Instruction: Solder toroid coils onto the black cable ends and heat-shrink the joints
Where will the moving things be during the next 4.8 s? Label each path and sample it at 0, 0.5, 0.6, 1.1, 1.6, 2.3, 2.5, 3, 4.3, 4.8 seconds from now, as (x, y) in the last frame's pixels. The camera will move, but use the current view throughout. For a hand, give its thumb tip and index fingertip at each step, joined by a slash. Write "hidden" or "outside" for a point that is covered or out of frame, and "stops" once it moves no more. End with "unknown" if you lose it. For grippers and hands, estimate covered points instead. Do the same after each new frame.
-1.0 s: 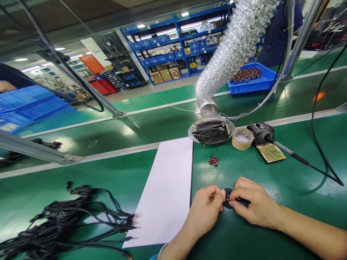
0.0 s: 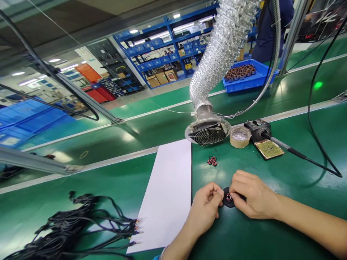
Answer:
left hand: (224, 191)/(221, 198) (230, 204)/(229, 198) (231, 203)/(230, 198) (222, 197)/(227, 190) (221, 197)/(225, 198) (221, 201)/(224, 197) (222, 198)/(225, 198) (223, 198)/(224, 202) unknown
right hand: (233, 192)/(233, 200) (240, 193)/(233, 194) (240, 194)/(234, 196) (234, 193)/(232, 198) (240, 200)/(231, 204) (240, 192)/(236, 196) (234, 194)/(231, 197) (238, 198)/(229, 196) (250, 176)/(258, 182) (250, 173)/(255, 179)

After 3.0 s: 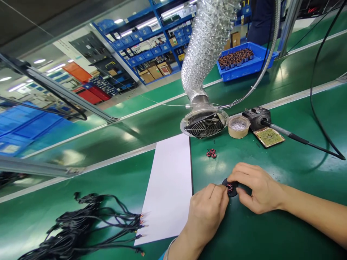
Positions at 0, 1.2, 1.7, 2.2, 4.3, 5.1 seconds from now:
soldering iron: (286, 133) (286, 133) (286, 133) (286, 133) hidden (254, 188)
right hand: (239, 188)/(230, 186) (250, 166)/(258, 171) (250, 163)/(255, 168) (274, 151)/(272, 151) unknown

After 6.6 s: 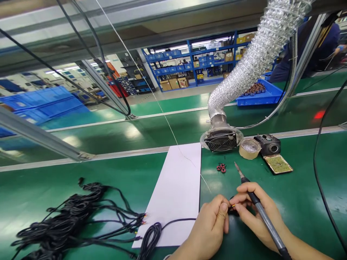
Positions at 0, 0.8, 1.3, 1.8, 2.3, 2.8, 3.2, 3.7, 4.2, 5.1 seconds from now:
soldering iron: (260, 209) (252, 212) (259, 212) (258, 220) (256, 216) (268, 217) (287, 219) (285, 214) (285, 213) (284, 220)
left hand: (228, 201)/(229, 217) (226, 204)/(229, 208) (234, 208)/(232, 220) (238, 218)/(237, 229) (237, 214)/(233, 225) (230, 208)/(230, 214) (230, 203)/(229, 211) (229, 204)/(229, 213) stops
right hand: (236, 203)/(238, 192) (233, 207)/(234, 206) (240, 209)/(239, 204) (242, 207)/(234, 206) (240, 209)/(231, 204) (251, 208)/(239, 194) (265, 212)/(258, 208) (263, 206)/(256, 204) (263, 206)/(257, 203) (261, 212)/(254, 209)

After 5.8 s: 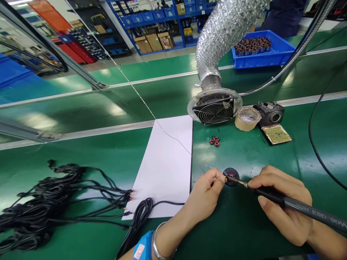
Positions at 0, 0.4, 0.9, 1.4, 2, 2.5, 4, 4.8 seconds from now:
soldering iron: (287, 201) (287, 203) (288, 200) (283, 189) (279, 203) (279, 202) (280, 198) (280, 187)
right hand: (261, 196)/(251, 189) (262, 199)/(252, 190) (266, 193)/(258, 183) (255, 180)/(241, 166) (259, 195)/(249, 190) (259, 196)/(249, 191) (260, 192)/(251, 188) (263, 183)/(256, 165)

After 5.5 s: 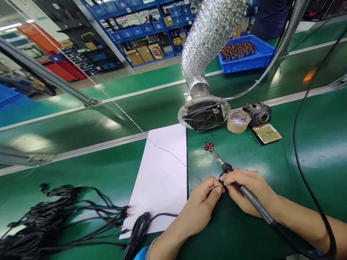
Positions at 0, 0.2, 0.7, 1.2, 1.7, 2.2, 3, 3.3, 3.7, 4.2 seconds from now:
soldering iron: (245, 191) (244, 195) (243, 193) (255, 187) (274, 183) (253, 191) (242, 200) (244, 201) (249, 199) (278, 199)
left hand: (224, 185)/(219, 196) (221, 187)/(221, 196) (220, 187)/(222, 194) (219, 185)/(218, 196) (217, 187)/(217, 196) (220, 190)/(219, 200) (222, 193)/(223, 201) (221, 188)/(217, 202) (221, 186)/(218, 195) (218, 187)/(219, 192)
right hand: (230, 184)/(225, 189) (230, 186)/(223, 190) (232, 186)/(223, 188) (237, 182)/(225, 172) (249, 184)/(242, 185) (234, 185)/(224, 176) (228, 190)/(214, 190) (231, 190)/(217, 194) (235, 187)/(220, 186) (257, 195)/(246, 191)

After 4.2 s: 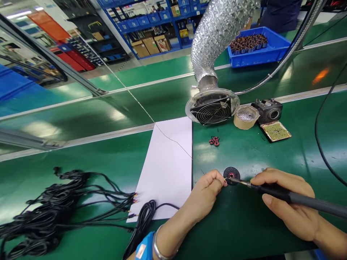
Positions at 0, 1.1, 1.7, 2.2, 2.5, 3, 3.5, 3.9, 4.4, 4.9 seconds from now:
soldering iron: (287, 196) (287, 198) (291, 196) (250, 194) (248, 198) (249, 190) (253, 191) (249, 195) (261, 199) (296, 225)
left hand: (223, 182)/(224, 186) (224, 180)/(225, 187) (225, 179)/(225, 187) (227, 179)/(223, 193) (225, 179)/(221, 195) (226, 178)/(225, 192) (231, 179)/(226, 193) (230, 180)/(227, 193) (231, 182)/(226, 191) (225, 182)/(227, 190)
right hand: (265, 191)/(254, 186) (265, 194)/(253, 190) (268, 188)/(257, 179) (233, 183)/(220, 182) (233, 185)/(221, 185) (235, 182)/(223, 177) (234, 183)/(221, 180) (234, 187)/(221, 182) (245, 183)/(231, 180) (271, 216)/(260, 204)

